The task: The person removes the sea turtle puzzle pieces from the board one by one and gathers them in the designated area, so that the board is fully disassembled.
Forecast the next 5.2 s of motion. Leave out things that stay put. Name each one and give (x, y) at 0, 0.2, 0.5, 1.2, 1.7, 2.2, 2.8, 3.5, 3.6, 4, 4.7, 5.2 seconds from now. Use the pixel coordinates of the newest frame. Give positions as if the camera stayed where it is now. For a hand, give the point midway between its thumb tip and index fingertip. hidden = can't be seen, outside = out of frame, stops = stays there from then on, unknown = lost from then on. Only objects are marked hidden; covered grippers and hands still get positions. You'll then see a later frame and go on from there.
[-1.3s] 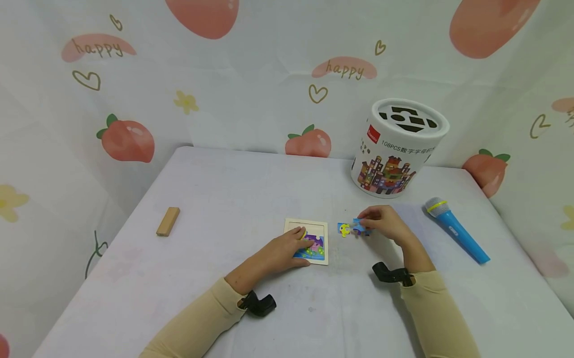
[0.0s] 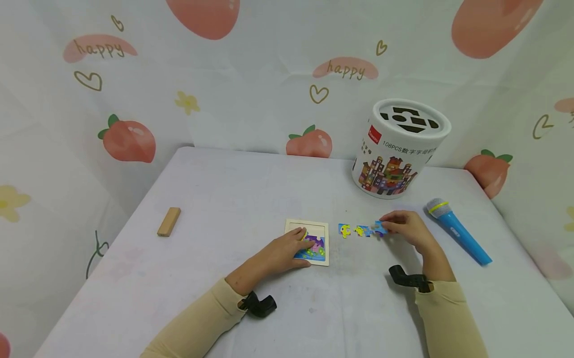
right hand: (381, 222) (383, 223) (383, 225) (383, 227) (383, 228) (383, 230) (382, 234) (382, 233) (382, 232) (380, 227) (358, 224) (324, 226)

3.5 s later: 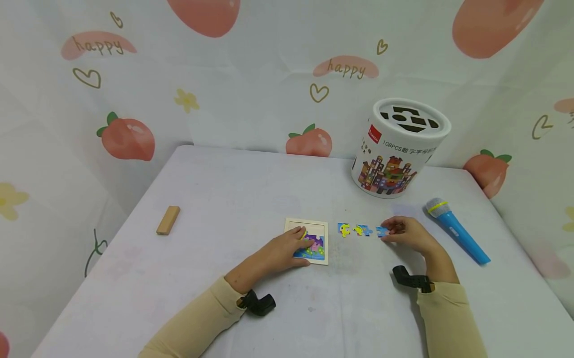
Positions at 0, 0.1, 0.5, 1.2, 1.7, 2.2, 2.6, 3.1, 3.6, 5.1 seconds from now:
left hand: (310, 255) (309, 255) (309, 252) (305, 246) (293, 235) (289, 234) stops
right hand: (381, 233) (381, 232) (379, 226) (357, 223) (324, 226) (297, 231) (292, 237) (294, 240) (294, 239) (298, 233)

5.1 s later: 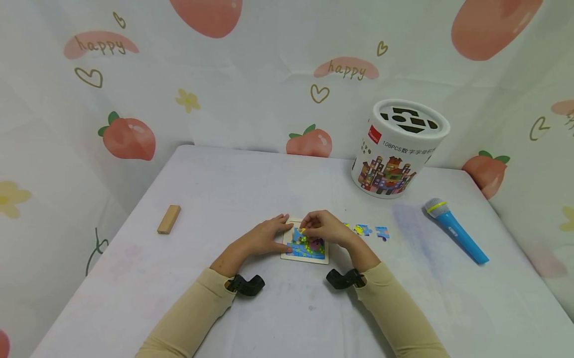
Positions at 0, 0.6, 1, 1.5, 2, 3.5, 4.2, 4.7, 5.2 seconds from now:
blue and yellow edge puzzle piece: (300, 236) (311, 236) (321, 239) (333, 242) (341, 244) (345, 248) stops
right hand: (298, 232) (312, 233) (322, 236) (334, 239) (344, 240) (346, 246) stops

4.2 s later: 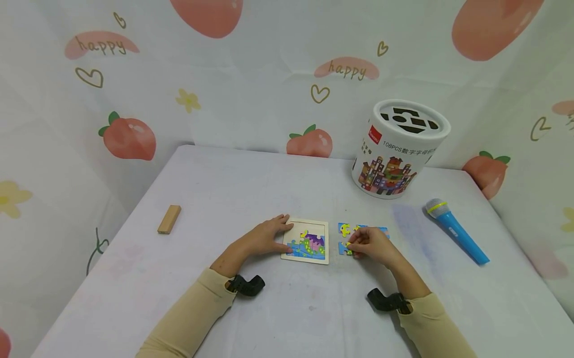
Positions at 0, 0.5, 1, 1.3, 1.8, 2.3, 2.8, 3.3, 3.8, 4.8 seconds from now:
right hand: (347, 246) (348, 247) (348, 248) (348, 249) (349, 248) (338, 241) (325, 237) (312, 236) (301, 235) (302, 237)

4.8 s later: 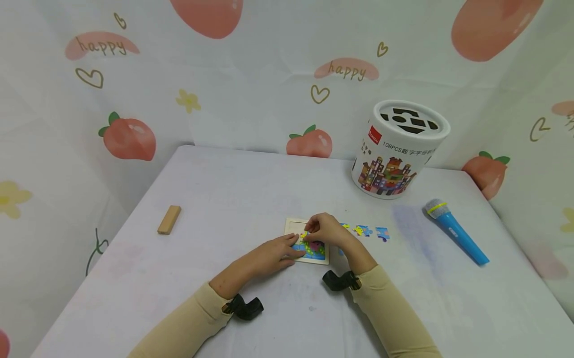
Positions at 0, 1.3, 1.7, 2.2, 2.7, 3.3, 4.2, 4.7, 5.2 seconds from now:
green, yellow and purple center puzzle piece: (307, 241) (305, 239) (306, 239) (309, 239) (313, 240) (322, 241) (334, 244) (342, 246) (349, 246)
right hand: (302, 237) (302, 235) (303, 233) (306, 232) (311, 234) (321, 235) (333, 236) (340, 239) (346, 239)

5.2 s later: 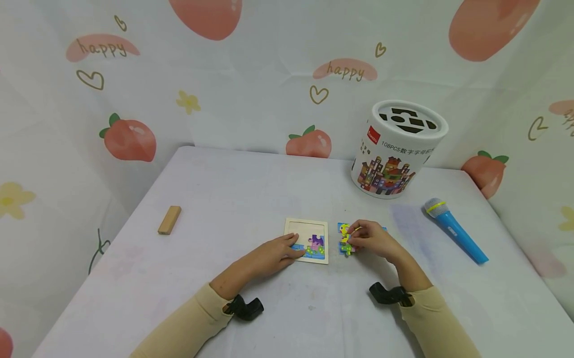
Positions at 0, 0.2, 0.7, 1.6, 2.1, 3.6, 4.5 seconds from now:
green, yellow and purple center puzzle piece: (348, 246) (352, 247) (357, 248) (364, 248) stops
right hand: (346, 239) (350, 240) (356, 239) (364, 241) (362, 243) (367, 248) (363, 253)

